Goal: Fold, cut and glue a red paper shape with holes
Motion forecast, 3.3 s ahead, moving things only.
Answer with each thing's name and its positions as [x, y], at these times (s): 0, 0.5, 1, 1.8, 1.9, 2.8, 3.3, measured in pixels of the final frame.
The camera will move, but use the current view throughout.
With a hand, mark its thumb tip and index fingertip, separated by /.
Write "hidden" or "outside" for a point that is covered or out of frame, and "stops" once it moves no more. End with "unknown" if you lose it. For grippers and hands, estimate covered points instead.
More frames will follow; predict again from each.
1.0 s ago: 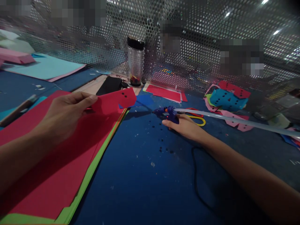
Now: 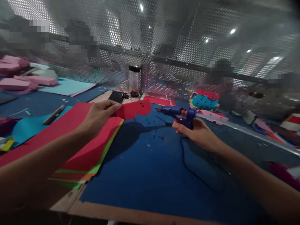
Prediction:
red paper cutout with holes: [134, 109] [160, 120] stops
blue hot glue gun: [180, 115] [204, 139] [198, 142] [191, 142] stops
left hand: [123, 105]/[122, 108] [150, 113]/[146, 116] unknown
right hand: [173, 124]/[175, 127] [196, 149]/[194, 145] [191, 153]/[194, 151] [188, 151]/[194, 151] stops

